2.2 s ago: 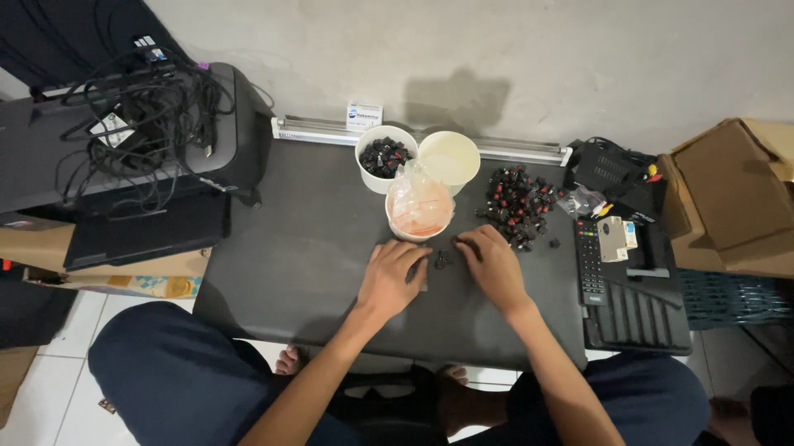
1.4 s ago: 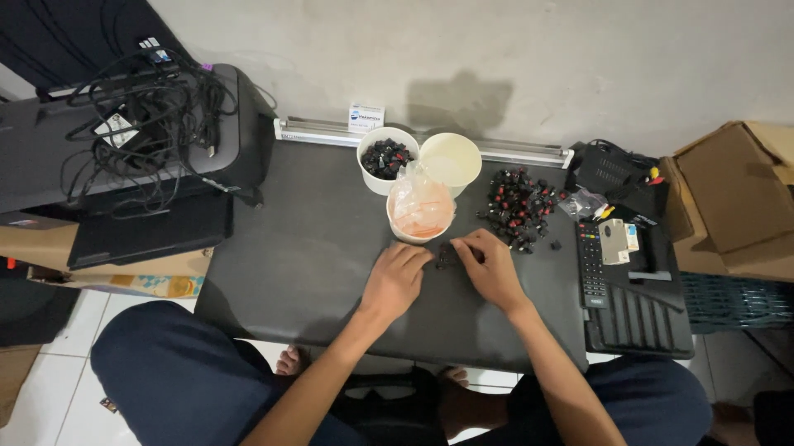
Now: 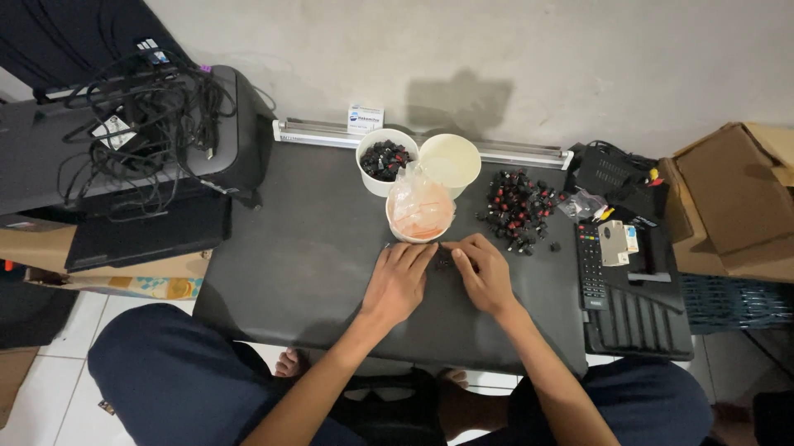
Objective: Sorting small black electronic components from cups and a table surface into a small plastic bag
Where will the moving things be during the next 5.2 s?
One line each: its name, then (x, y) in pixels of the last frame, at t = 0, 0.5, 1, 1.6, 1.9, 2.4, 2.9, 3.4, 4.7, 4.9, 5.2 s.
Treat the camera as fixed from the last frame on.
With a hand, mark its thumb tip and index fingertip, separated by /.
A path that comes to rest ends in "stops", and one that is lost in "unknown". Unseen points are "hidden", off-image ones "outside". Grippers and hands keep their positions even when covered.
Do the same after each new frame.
left hand: (422, 267)/(436, 247) (421, 267)/(432, 253) (423, 260)/(425, 255) (427, 264)/(422, 256) (427, 266)/(431, 261) (427, 264)/(434, 256) (425, 266)/(435, 259) (421, 259)/(427, 256) (395, 249)/(395, 244) stops
right hand: (456, 241)/(443, 243) (463, 240)/(444, 244) (462, 241)/(447, 248) (463, 239)/(447, 246) (462, 241)/(447, 248) (461, 241)/(446, 247) (459, 242)/(446, 247) (459, 257)/(453, 249) (547, 218)/(548, 209) (546, 218)/(548, 211) (555, 221)/(554, 216)

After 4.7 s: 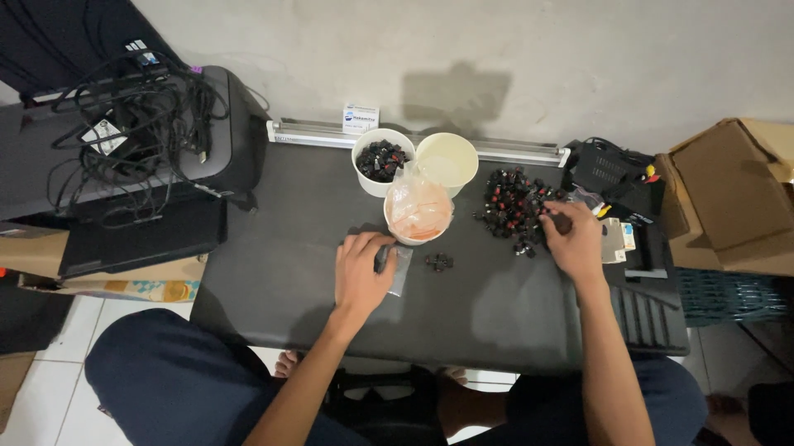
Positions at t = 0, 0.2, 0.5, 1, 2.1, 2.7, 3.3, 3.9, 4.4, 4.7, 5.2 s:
right hand: (545, 216)/(546, 207) (544, 215)/(545, 208) (553, 218)/(551, 213) (545, 213)/(544, 209) (489, 243)/(486, 242) (468, 258)/(465, 253) (477, 260)/(467, 253) (457, 263)/(454, 253) (446, 261)/(439, 251) stops

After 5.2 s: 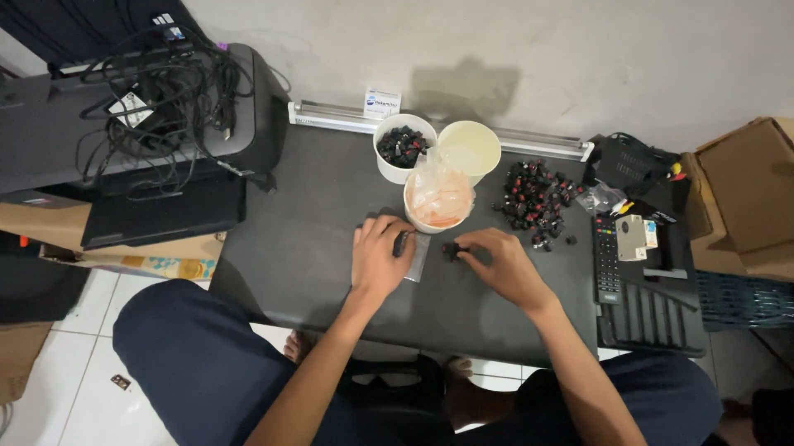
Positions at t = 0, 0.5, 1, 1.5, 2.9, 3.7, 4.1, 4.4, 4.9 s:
small clear plastic bag: (417, 259) (417, 259) (417, 259) (417, 259) (430, 266) (433, 257) (439, 253) (435, 247) (434, 257)
left hand: (412, 235)/(411, 234) (411, 235)/(411, 234) (411, 235)/(411, 234) (412, 235)/(411, 233) (433, 258)/(428, 239) (447, 274)/(441, 246) (441, 263)/(438, 245) (445, 252)/(445, 236) (425, 236)/(452, 240)
right hand: (461, 255)/(453, 241) (457, 256)/(452, 245) (461, 255)/(451, 246) (473, 248)/(467, 236) (436, 267)/(437, 254) (448, 254)/(448, 253) (449, 250)/(450, 251) (438, 252)/(437, 249) (448, 255)/(444, 254)

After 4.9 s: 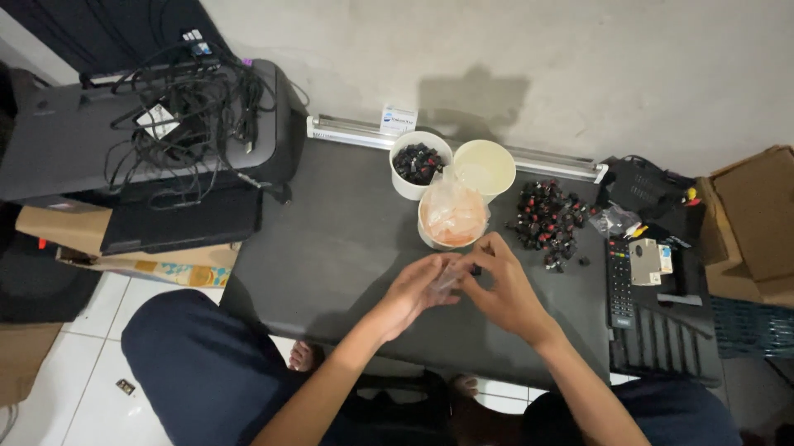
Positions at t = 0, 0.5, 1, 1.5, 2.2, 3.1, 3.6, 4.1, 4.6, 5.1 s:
small black push-button switch: hidden hidden (460, 271) (468, 267) (468, 265) (465, 268) (438, 290) (436, 288) (435, 290) hidden
small black push-button switch: hidden hidden hidden hidden hidden hidden hidden (477, 271) (454, 261) hidden
left hand: (439, 255)/(465, 260) (444, 266)/(452, 256) (435, 256)/(444, 254) (433, 257)/(451, 254) (434, 257)/(455, 254) (449, 268)/(467, 266) (438, 262)/(461, 259) stops
right hand: (461, 274)/(457, 273) (448, 285)/(448, 282) (464, 267)/(462, 264) (481, 270)/(480, 266) (469, 267)/(471, 264) (474, 265)/(468, 257) (496, 260)/(485, 256) (477, 277)/(480, 267) (460, 263)/(457, 253) (483, 270)/(475, 256)

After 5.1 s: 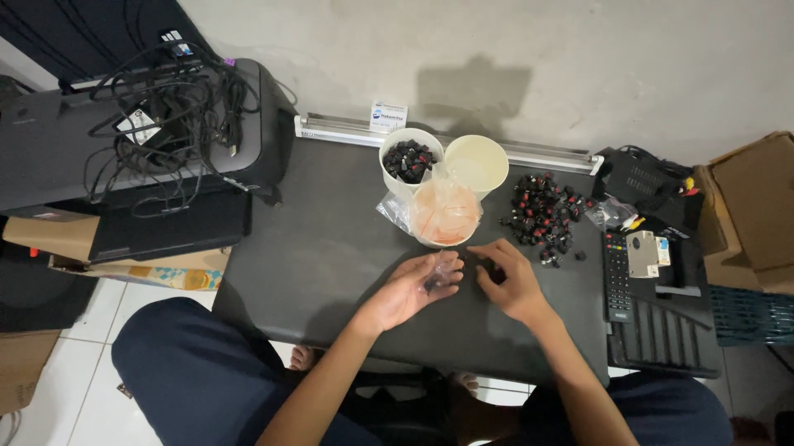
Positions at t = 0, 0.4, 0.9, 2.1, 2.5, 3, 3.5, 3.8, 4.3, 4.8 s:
small black push-button switch: hidden hidden hidden (467, 253) (452, 257) (443, 271) hidden hidden hidden hidden
small black push-button switch: hidden hidden hidden hidden hidden hidden (466, 268) (466, 265) (464, 262) (468, 252)
right hand: (478, 267)/(469, 253) (472, 265)/(468, 254) (460, 261)/(455, 250) (474, 251)/(470, 252) (460, 256)/(455, 252) (466, 250)/(456, 247) (453, 275)/(455, 257) (458, 270)/(462, 259) (460, 265)/(460, 256) (473, 252)/(471, 248)

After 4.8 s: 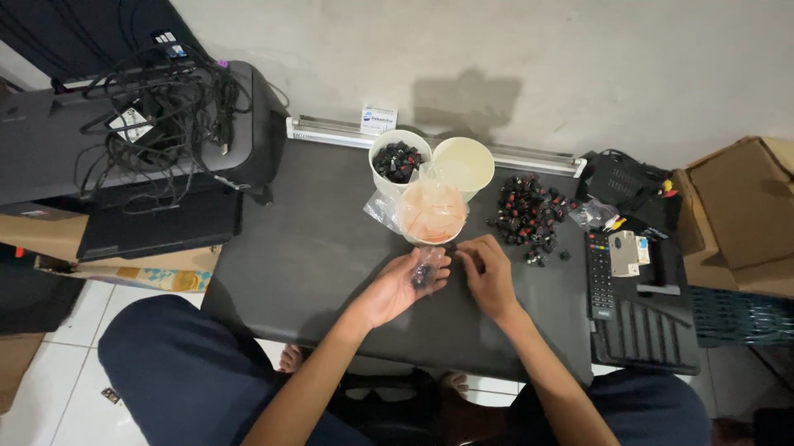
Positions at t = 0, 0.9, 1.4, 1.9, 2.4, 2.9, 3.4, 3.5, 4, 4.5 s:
left hand: (418, 247)/(443, 253) (433, 261)/(451, 265) (435, 260)/(449, 268) (427, 252)/(450, 257) stops
right hand: (460, 252)/(459, 248) (462, 262)/(459, 259) (461, 264)/(455, 262) (463, 263)/(457, 261) (489, 250)/(486, 250) (586, 225)/(579, 219) (586, 213)/(582, 207) (579, 214)/(576, 206) (571, 218)/(573, 205) (529, 227)/(542, 238)

